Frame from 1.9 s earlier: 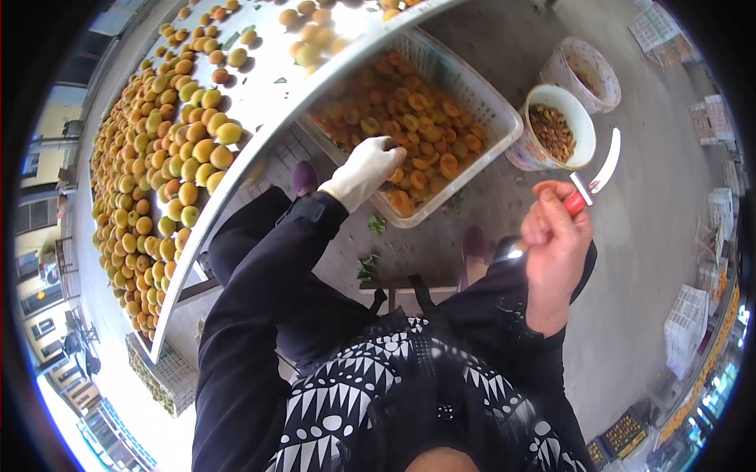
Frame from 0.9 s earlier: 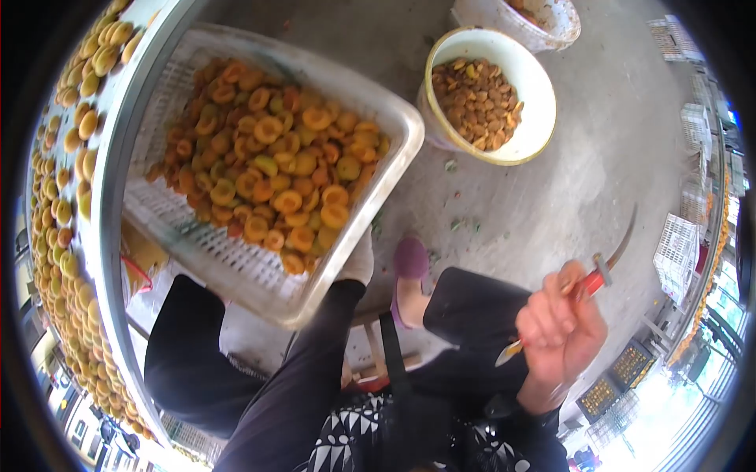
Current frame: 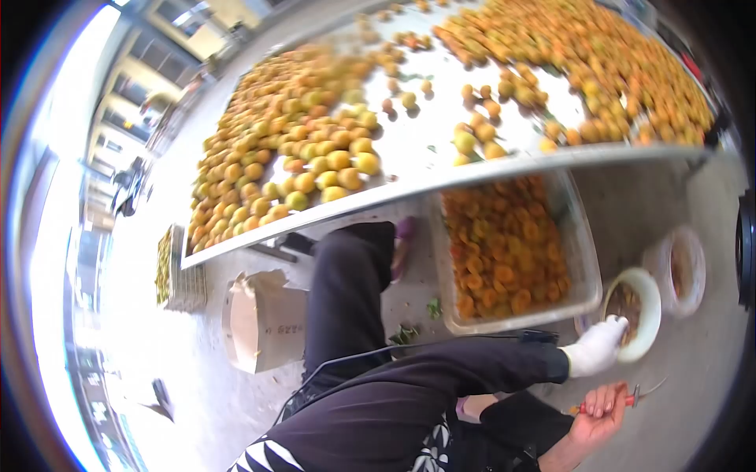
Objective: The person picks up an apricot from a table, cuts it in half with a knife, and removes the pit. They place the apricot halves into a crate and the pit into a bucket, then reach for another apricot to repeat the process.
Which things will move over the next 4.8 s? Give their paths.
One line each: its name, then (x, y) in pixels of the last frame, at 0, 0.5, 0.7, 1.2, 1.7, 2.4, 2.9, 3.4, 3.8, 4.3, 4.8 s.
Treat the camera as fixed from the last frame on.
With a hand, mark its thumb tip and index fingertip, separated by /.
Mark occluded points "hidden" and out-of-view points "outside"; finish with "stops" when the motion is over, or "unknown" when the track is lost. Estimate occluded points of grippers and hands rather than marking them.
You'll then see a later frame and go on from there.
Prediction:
curved knife with red handle: (632, 399) (600, 340) (567, 333) (474, 360) (420, 370) (358, 317) (343, 403) (362, 404) (328, 428) (343, 462) outside
yellow apricot: hidden hidden hidden hidden hidden (193, 218) (306, 400) (279, 361) (313, 362) (309, 391) (293, 335)
left hand: (610, 344)/(617, 334) (365, 257)/(363, 241) (236, 194)/(232, 188) (230, 165)/(230, 160) (223, 176)/(225, 168) (190, 238)/(181, 202) (304, 413)/(295, 388) (243, 384)/(310, 330) (272, 370)/(339, 331) (272, 393)/(352, 368) (254, 319)/(325, 310)
right hand: (624, 390)/(621, 384) (601, 338)/(588, 335) (565, 329)/(556, 334) (451, 354)/(450, 361) (398, 362)/(398, 371) (331, 332)/(348, 332) (296, 409)/(330, 382) (351, 404)/(340, 394) (309, 396)/(304, 401) (314, 404)/(322, 410) outside/(291, 468)

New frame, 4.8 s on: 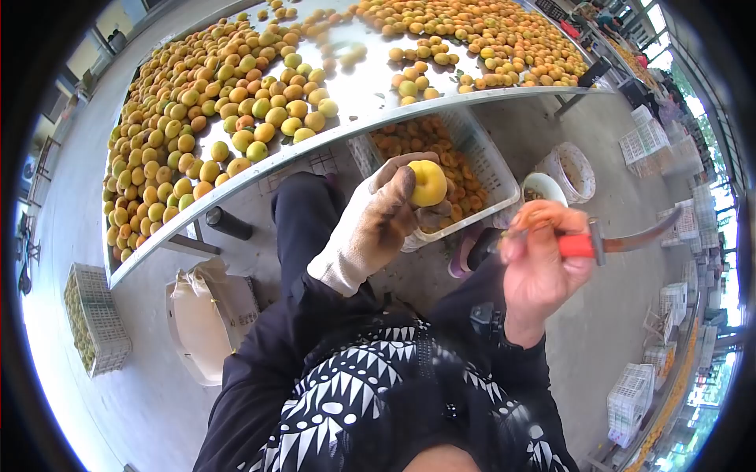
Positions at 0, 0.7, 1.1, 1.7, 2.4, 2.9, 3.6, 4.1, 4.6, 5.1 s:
curved knife with red handle: (594, 244) (463, 232) (431, 240) (424, 226) (412, 211) (418, 207) (427, 205) (423, 207) (428, 199) (430, 200)
yellow apricot: (425, 183) (391, 178) (392, 176) (396, 168) (394, 172) (404, 172) (415, 171) (411, 168) (415, 167) (418, 170)
left hand: (400, 169)/(435, 161) (375, 185)/(393, 147) (378, 189)/(393, 148) (395, 178)/(386, 143) (372, 142)/(394, 161) (379, 139)/(405, 157) (394, 137)/(419, 162) (388, 134)/(417, 157) (389, 132)/(409, 159) (396, 138)/(419, 163)
right hand: (546, 224)/(542, 219) (441, 247)/(443, 238) (410, 253)/(423, 236) (410, 234)/(428, 234) (402, 221)/(422, 220) (409, 217)/(430, 218) (416, 215)/(435, 220) (416, 217)/(436, 223) (422, 208)/(441, 212) (428, 211)/(442, 211)

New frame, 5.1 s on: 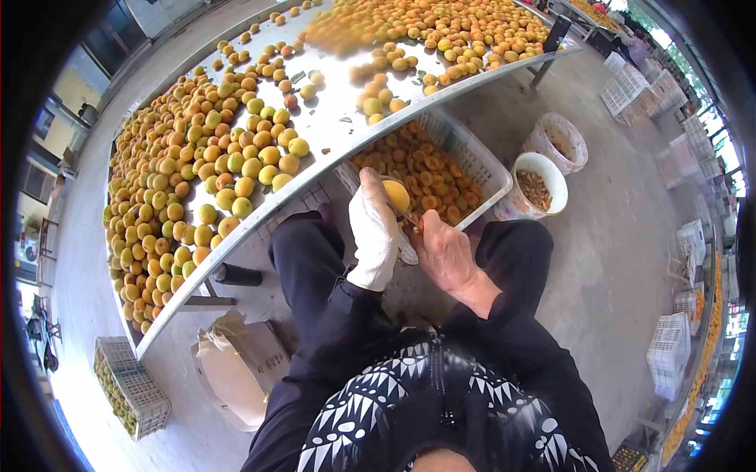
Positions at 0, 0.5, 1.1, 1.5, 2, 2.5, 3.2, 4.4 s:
curved knife with red handle: (415, 221) (416, 170) (414, 187) (420, 175) (416, 179) (416, 190) (488, 162) (429, 160)
yellow apricot: (393, 196) (403, 207) (397, 211) hidden hidden hidden (395, 186) (354, 215)
left hand: (362, 171)/(394, 187) (424, 203)/(403, 202) (384, 186)/(404, 202) (418, 187)/(413, 193) (391, 180)/(411, 193) (399, 190)/(417, 196) (369, 156)/(406, 169) (316, 194)/(354, 197)
right hand: (415, 232)/(429, 229) (412, 176)/(395, 197) (402, 187)/(409, 200) (404, 174)/(397, 196) (412, 182)/(416, 195) (418, 195)/(424, 201) (463, 161)/(462, 163) (399, 140)/(380, 150)

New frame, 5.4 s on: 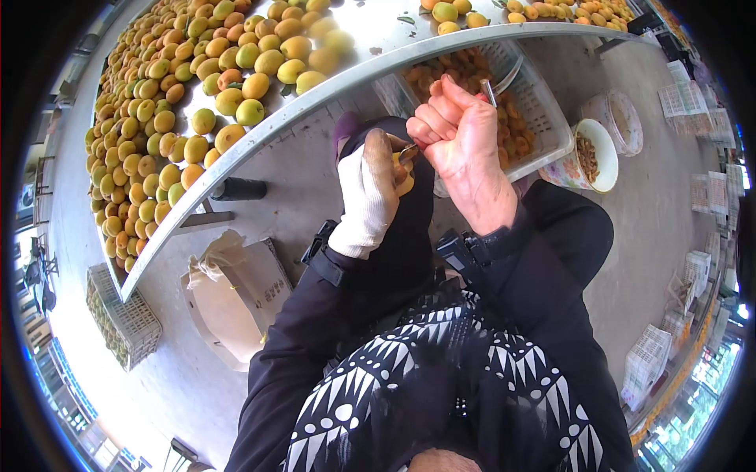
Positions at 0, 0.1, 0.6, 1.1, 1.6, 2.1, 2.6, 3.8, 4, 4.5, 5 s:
curved knife with red handle: (488, 94) (486, 95) (466, 96) (475, 152) (524, 198) (587, 220) (678, 180) (488, 159) (470, 151) (479, 147) (602, 261)
yellow apricot: (400, 175) (402, 176) (401, 178) (408, 167) (493, 191) (510, 195) hidden hidden hidden hidden hidden
yellow-orange apricot: hidden hidden hidden hidden hidden hidden hidden hidden (167, 64) (422, 231) (553, 300)
left hand: (376, 133)/(406, 149) (382, 134)/(407, 150) (388, 135)/(409, 162) (386, 144)/(413, 135) (504, 205)/(490, 163) (500, 158)/(515, 175) (546, 125)/(541, 118) (203, 60)/(186, 69) (166, 60)/(164, 62) (425, 319)/(396, 126) (573, 380)/(541, 206)
right hand: (449, 71)/(440, 87) (448, 72)/(438, 89) (434, 80)/(426, 96) (439, 145)/(435, 184) (488, 198)/(481, 224) (565, 209)/(555, 218) (661, 171)/(658, 170) (476, 170)/(477, 176) (451, 167)/(455, 171) (485, 176)/(445, 158) (582, 299)/(563, 243)

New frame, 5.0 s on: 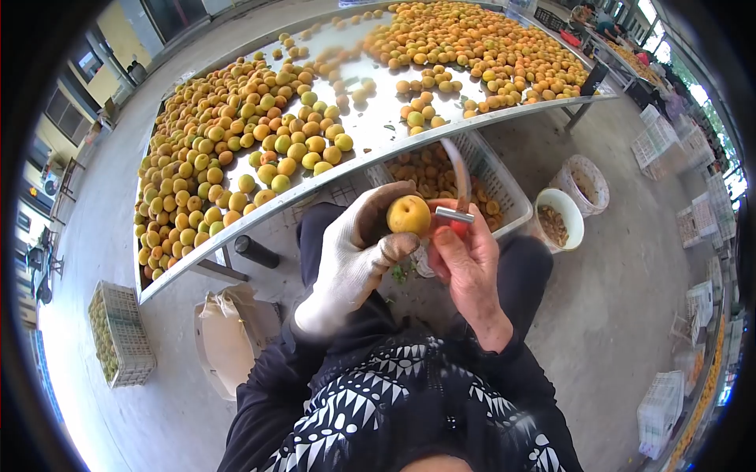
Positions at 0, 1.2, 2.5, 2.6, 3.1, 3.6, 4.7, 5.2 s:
curved knife with red handle: (456, 214) (444, 256) (435, 255) (427, 253) (424, 247) (419, 238) (406, 225) (410, 223)
yellow-orange apricot: (409, 217) (412, 208) (370, 197) (373, 198) (375, 195) (384, 191) (380, 180) (386, 183)
left hand: (421, 243)/(407, 190) (425, 247)/(405, 175) (355, 227)/(370, 167) (360, 229)/(371, 167) (376, 233)/(369, 165) (387, 224)/(372, 163) (392, 179)/(379, 163) (399, 181)/(388, 166)
right hand: (440, 229)/(434, 213) (430, 268)/(438, 253) (418, 265)/(427, 257) (408, 267)/(421, 256) (408, 260)/(421, 252) (404, 248)/(416, 242) (399, 237)/(413, 238) (401, 236)/(416, 237)

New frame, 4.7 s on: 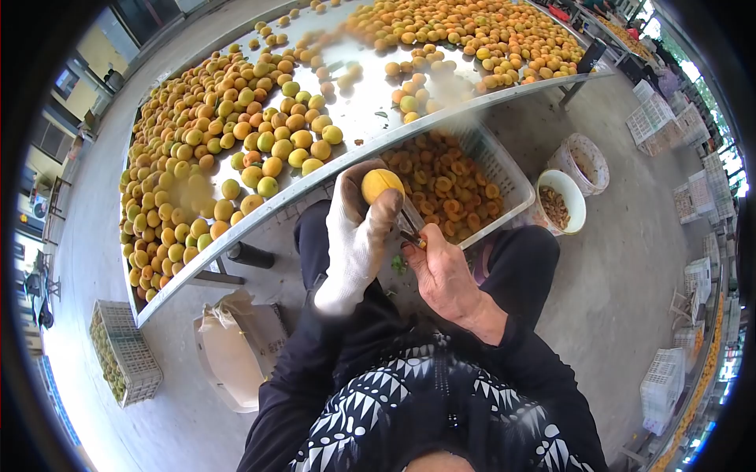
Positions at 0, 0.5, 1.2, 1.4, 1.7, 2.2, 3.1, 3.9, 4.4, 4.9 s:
curved knife with red handle: (412, 234) (417, 231) (423, 225) (435, 223) (431, 221) (492, 215) (457, 198) (522, 163) (553, 171) (556, 207)
yellow-orange apricot: (383, 189) (389, 191) (405, 190) (419, 189) (417, 186) (421, 184) hidden (431, 194) (430, 200) (442, 201)
left hand: (397, 190)/(379, 167) (405, 191)/(389, 169) (384, 169)/(404, 176) (391, 159)/(418, 185) (399, 167)/(416, 172) (402, 148)/(435, 174) (432, 185)/(445, 202) (411, 163)/(451, 185) (406, 164)/(445, 190) (417, 169)/(449, 182)
right hand: (405, 248)/(421, 247) (408, 246)/(424, 246) (421, 236)/(436, 233) (428, 233)/(447, 235) (423, 233)/(442, 234) (470, 217)/(475, 233) (446, 195)/(463, 214) (506, 158)/(505, 164) (528, 153)/(509, 153) (524, 174)/(499, 165)

